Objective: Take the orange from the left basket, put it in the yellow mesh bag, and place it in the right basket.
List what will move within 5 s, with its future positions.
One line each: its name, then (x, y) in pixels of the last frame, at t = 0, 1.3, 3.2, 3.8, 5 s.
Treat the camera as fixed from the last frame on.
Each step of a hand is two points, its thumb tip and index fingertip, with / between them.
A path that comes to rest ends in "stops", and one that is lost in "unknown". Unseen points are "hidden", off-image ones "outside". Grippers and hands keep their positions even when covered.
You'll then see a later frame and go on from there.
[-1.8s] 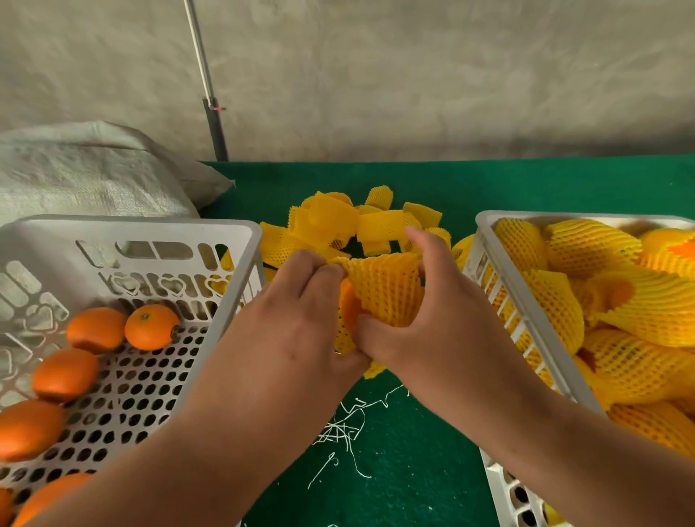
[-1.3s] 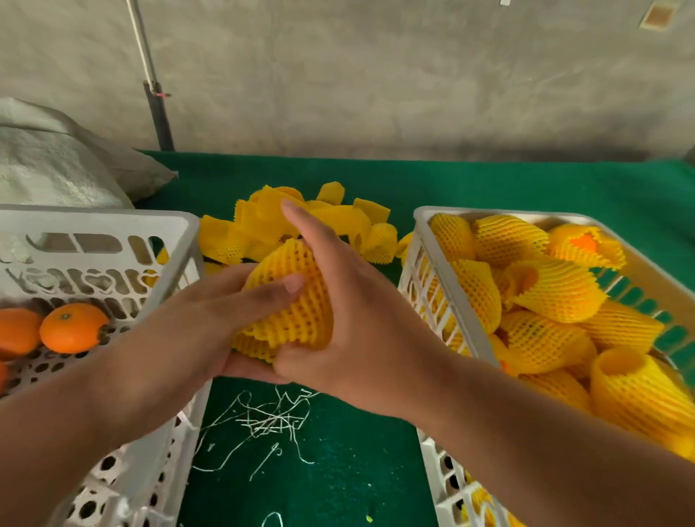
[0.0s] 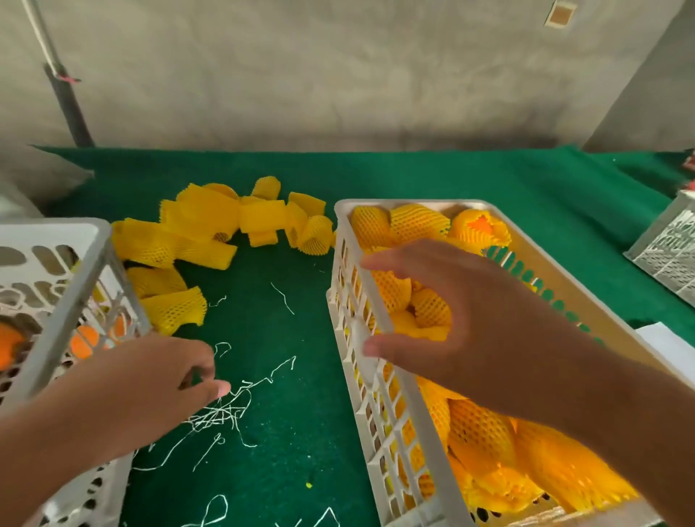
orange with sticker: (7, 346) outside (63, 340) (68, 350) (136, 415)
yellow foam mesh sleeve: (174, 310) (174, 310) (162, 299) (194, 302) (180, 331)
left hand: (227, 379)/(208, 382) outside (123, 405)/(101, 281) (113, 426)/(113, 291) (174, 426)/(173, 342)
right hand: (365, 346)/(362, 254) (183, 369)/(183, 326) (189, 332)/(187, 313) (199, 328)/(208, 295) (201, 343)/(153, 324)

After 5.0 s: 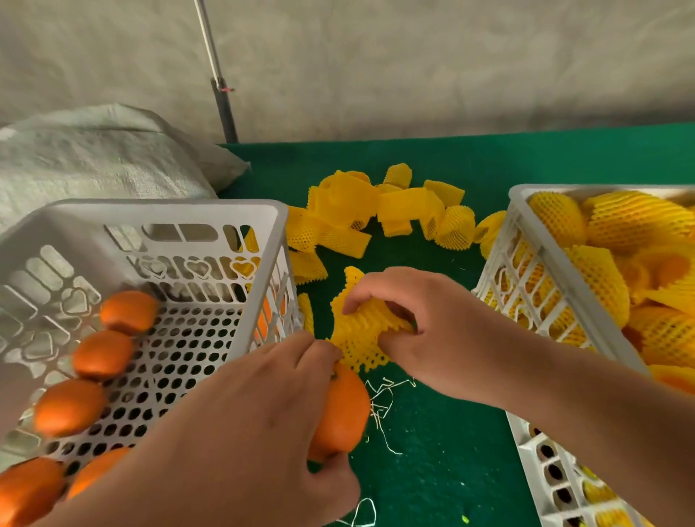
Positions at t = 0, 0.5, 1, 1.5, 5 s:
orange with sticker: (332, 411) (323, 337) (322, 352) (357, 450) hidden
yellow foam mesh sleeve: (365, 324) (347, 302) (360, 314) (337, 348) hidden
left hand: (377, 436)/(367, 337) (341, 389)/(334, 251) (358, 424)/(358, 277) (386, 430)/(409, 368) unknown
right hand: (380, 339)/(341, 312) (375, 300)/(349, 292) (393, 328)/(336, 292) (370, 365)/(305, 319) unknown

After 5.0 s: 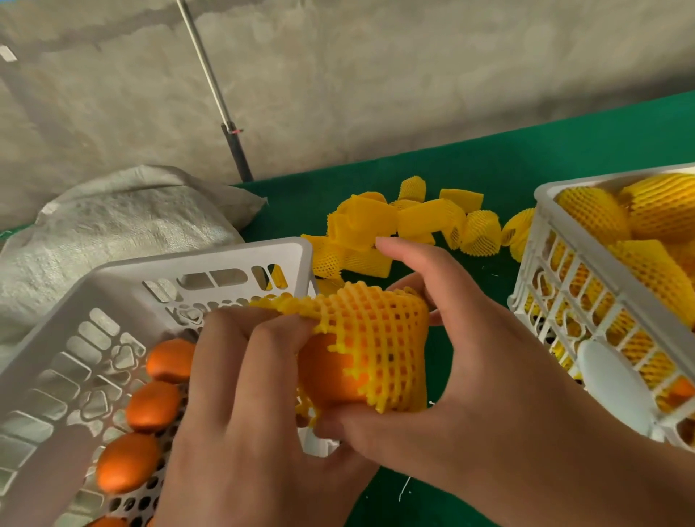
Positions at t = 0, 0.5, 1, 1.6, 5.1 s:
orange with sticker: hidden hidden (375, 356) (435, 363) hidden
yellow foam mesh sleeve: hidden hidden (373, 359) (433, 366) hidden

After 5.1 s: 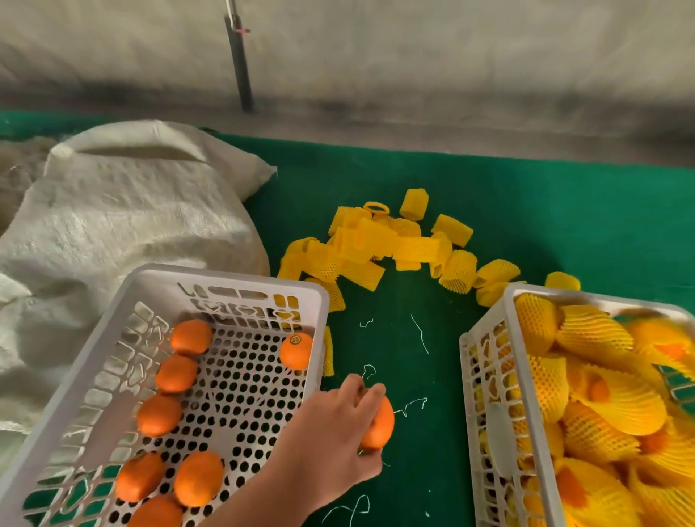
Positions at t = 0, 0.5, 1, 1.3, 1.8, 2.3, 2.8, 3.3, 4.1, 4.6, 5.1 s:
orange: hidden hidden (378, 420) (373, 407) outside outside outside outside outside outside outside
yellow foam mesh sleeve: (329, 293) (329, 293) (353, 313) (418, 406) (451, 500) outside outside outside outside outside outside

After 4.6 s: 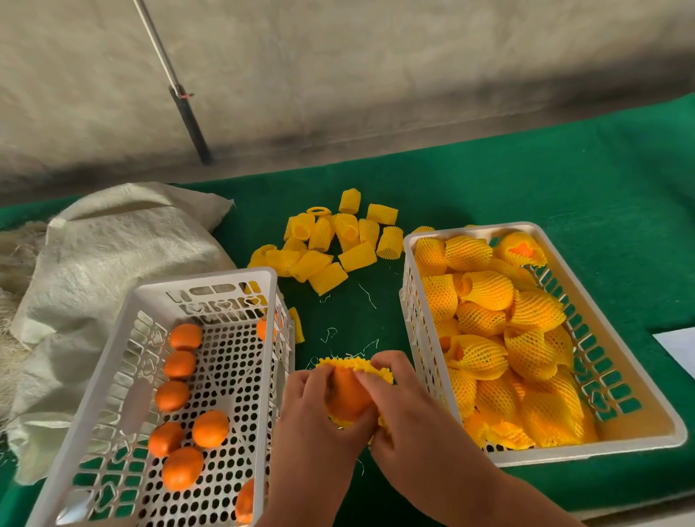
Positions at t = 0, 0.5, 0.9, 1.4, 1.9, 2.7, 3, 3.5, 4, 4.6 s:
orange: (347, 393) (344, 397) (366, 397) (372, 406) (405, 425) (526, 379) (528, 380) stops
yellow foam mesh sleeve: (358, 380) (355, 394) (367, 395) (372, 406) (405, 427) (526, 379) (528, 380) stops
orange: (211, 429) (211, 429) (211, 429) (211, 429) (211, 429) (211, 429) (211, 429) (211, 429) (214, 425) (243, 350)
left hand: (384, 409)/(343, 365) (365, 424)/(333, 374) (393, 447)/(352, 387) (374, 393)/(376, 397) (435, 451)/(414, 381) (311, 439)/(284, 387) (306, 438)/(287, 399) (262, 404)/(248, 388) (215, 435)/(208, 409) (257, 357)/(228, 334)
right hand: (357, 425)/(346, 370) (353, 426)/(383, 338) (347, 401)/(385, 346) (353, 439)/(389, 338) (414, 406)/(411, 376) (531, 349)/(549, 358) (545, 358)/(554, 356) (415, 386)/(428, 362) (430, 395)/(428, 366) (428, 395)/(427, 367)

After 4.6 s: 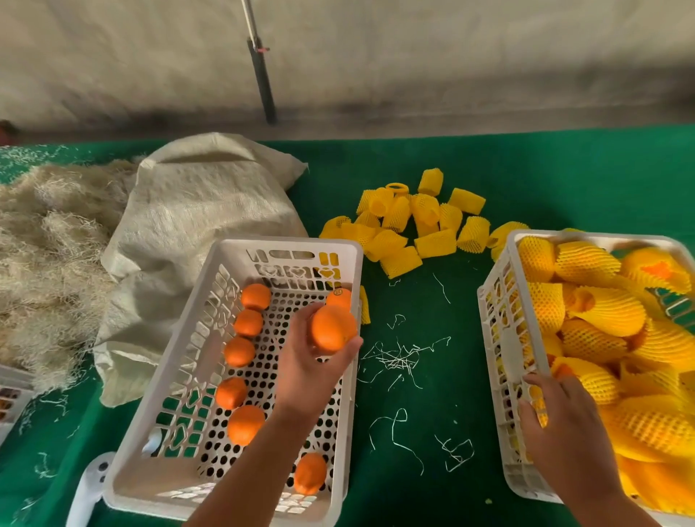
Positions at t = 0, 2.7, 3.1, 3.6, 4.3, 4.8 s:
orange: (332, 327) (396, 356) (401, 356) (485, 452) (444, 471) (468, 400)
yellow foam mesh sleeve: (386, 244) (378, 264) (449, 364) (480, 383) (475, 389) (469, 393)
left hand: (357, 340)/(324, 309) (506, 362)/(479, 348) (432, 391)/(405, 342) (505, 517)/(516, 419) (436, 507)/(459, 426) (507, 421)/(463, 386)
right hand: (525, 416)/(531, 385) (384, 257)/(395, 256) (459, 328)/(465, 343) (491, 398)/(465, 369) (512, 404)/(495, 397) (474, 417)/(467, 383)

